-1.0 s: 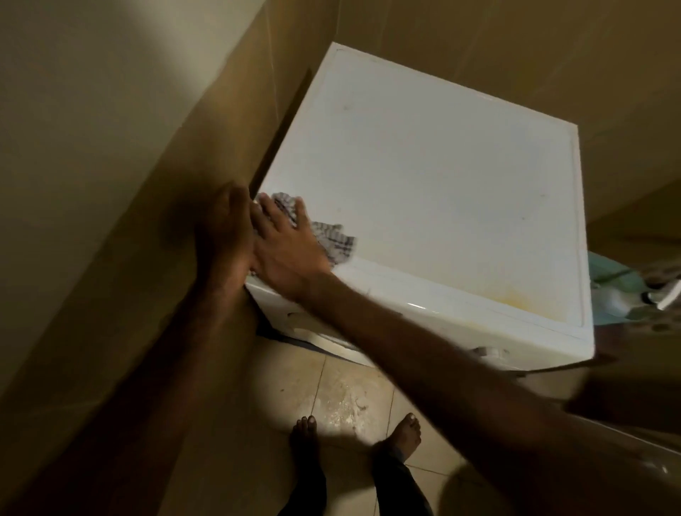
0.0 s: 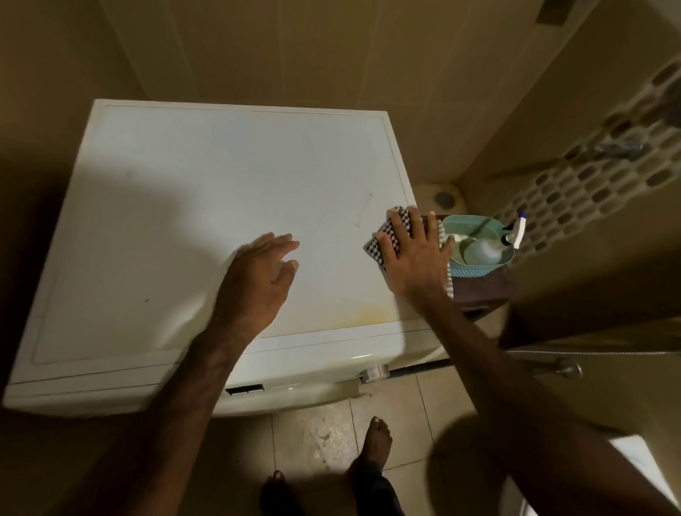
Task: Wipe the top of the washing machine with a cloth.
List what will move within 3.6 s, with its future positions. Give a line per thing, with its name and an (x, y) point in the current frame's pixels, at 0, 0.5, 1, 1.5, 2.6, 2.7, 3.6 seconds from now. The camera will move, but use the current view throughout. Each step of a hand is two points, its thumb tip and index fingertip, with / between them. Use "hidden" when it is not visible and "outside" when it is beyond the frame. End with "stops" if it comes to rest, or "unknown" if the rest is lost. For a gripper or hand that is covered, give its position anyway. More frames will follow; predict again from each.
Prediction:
black-and-white checkered cloth: (402, 240) (416, 265) (438, 334) (497, 300) (494, 262) (487, 253) (462, 234)
left hand: (290, 262)/(296, 245) (300, 267)/(309, 258) (363, 285)/(372, 276) (479, 292)/(481, 299) (483, 242)/(476, 236) (478, 236)/(474, 230) (452, 230)/(449, 226)
right hand: (379, 240)/(392, 215) (405, 286)/(416, 252) (449, 334)/(456, 347) (514, 297)/(523, 296) (516, 258)/(511, 258) (507, 250)/(502, 250) (473, 245)/(466, 243)

